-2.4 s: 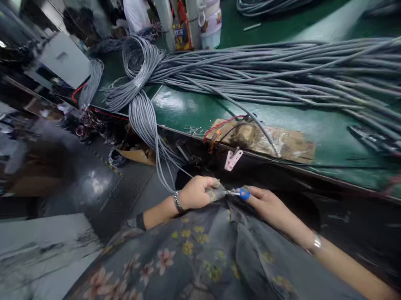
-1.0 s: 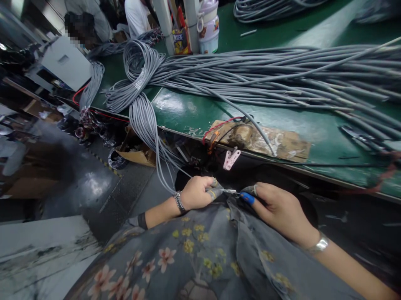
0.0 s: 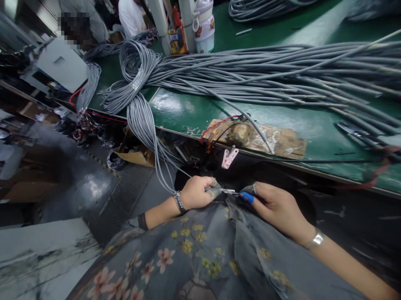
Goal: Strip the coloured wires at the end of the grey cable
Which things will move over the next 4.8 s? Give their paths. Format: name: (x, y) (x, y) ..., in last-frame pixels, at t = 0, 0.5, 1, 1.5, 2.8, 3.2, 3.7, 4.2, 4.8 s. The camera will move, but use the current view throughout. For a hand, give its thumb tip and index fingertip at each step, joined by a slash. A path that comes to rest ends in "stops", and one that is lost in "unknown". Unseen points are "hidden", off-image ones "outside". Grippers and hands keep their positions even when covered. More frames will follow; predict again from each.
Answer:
grey cable with coloured wire ends: (224, 190) (224, 191) (224, 189) (224, 190) (227, 182) (229, 187) (229, 187) (227, 187) (232, 202)
left hand: (219, 192)/(217, 195) (222, 193)/(219, 195) (219, 192)/(217, 193) (217, 191)/(216, 193) (223, 188)/(221, 186) (239, 192)/(225, 188) (240, 191)/(224, 188) (235, 194)/(220, 190) (238, 212)/(227, 203)
right hand: (244, 192)/(251, 202) (243, 192)/(248, 202) (246, 190)/(254, 201) (240, 191)/(243, 203) (230, 188)/(235, 189) (231, 183)/(232, 187) (231, 186)/(234, 190) (243, 181)/(244, 179) (233, 192)/(239, 201)

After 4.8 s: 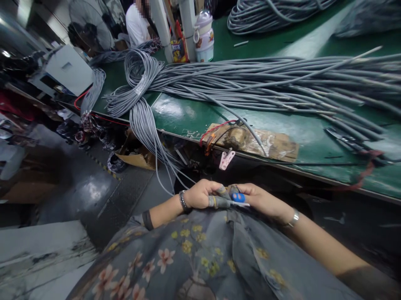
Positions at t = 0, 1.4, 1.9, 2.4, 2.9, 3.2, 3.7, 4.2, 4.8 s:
grey cable with coloured wire ends: (229, 203) (222, 193) (221, 194) (222, 197) (220, 212) (211, 188) (219, 205) (211, 174) (220, 173)
left hand: (234, 211)/(224, 204) (223, 201)/(215, 195) (221, 201)/(214, 195) (224, 206)/(217, 198) (218, 211)/(216, 205) (207, 190)/(205, 190) (216, 208)/(214, 204) (210, 177)/(208, 175) (222, 177)/(215, 175)
right hand: (230, 193)/(236, 202) (245, 193)/(244, 200) (240, 202)/(238, 210) (237, 202)/(238, 210) (244, 184)/(250, 191) (234, 196)/(227, 189) (219, 192)/(225, 201) (231, 152)/(230, 168) (225, 152)/(226, 164)

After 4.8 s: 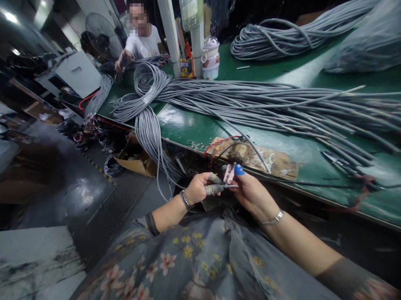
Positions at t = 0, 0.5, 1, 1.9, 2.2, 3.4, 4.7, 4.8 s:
grey cable with coloured wire ends: (224, 186) (220, 201) (221, 187) (215, 195) (215, 199) (218, 206) (220, 199) (222, 199)
left hand: (227, 190)/(219, 187) (219, 205)/(214, 200) (222, 191)/(216, 188) (220, 200)/(210, 197) (220, 204)/(209, 203) (214, 207)/(211, 209) (213, 207)/(216, 202) (214, 207)/(218, 203)
right hand: (232, 166)/(231, 177) (244, 169)/(228, 178) (234, 171)/(224, 176) (235, 190)/(235, 201) (241, 201)/(248, 211) (233, 205)/(235, 216) (231, 209)/(233, 215) (230, 208)/(234, 217)

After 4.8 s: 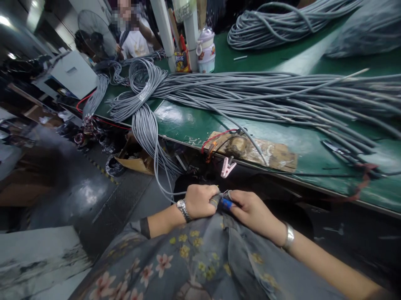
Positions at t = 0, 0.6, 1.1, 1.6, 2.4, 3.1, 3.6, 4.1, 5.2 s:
grey cable with coloured wire ends: (220, 194) (215, 191) (214, 188) (217, 189) (219, 190) (222, 193) (223, 195) (218, 187) (218, 194)
black cutting pliers: (343, 155) (291, 180) (258, 195) (232, 194) (233, 197) (238, 188) (235, 183) (231, 190) (230, 196)
left hand: (213, 202)/(216, 198) (218, 192)/(210, 195) (216, 188)/(208, 193) (221, 189)/(212, 192) (225, 194)/(216, 194) (230, 201)/(220, 195) (227, 197)/(219, 199) (221, 185)/(213, 193) (227, 196)/(216, 198)

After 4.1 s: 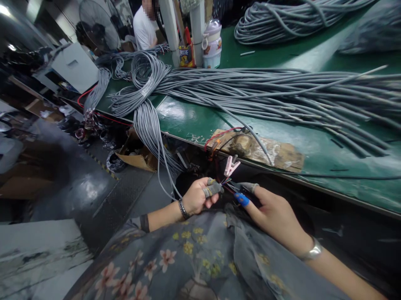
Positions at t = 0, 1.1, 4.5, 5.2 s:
grey cable with coloured wire ends: (221, 186) (220, 193) (173, 192) (173, 192)
black cutting pliers: (234, 189) (232, 195) hidden (331, 148)
grey cable: hidden hidden (195, 118) (190, 170)
left hand: (224, 184)/(215, 191) (230, 195)/(218, 197) (193, 123)/(192, 119) (185, 179)/(182, 175)
right hand: (241, 194)/(241, 194) (228, 199)/(230, 203) unknown

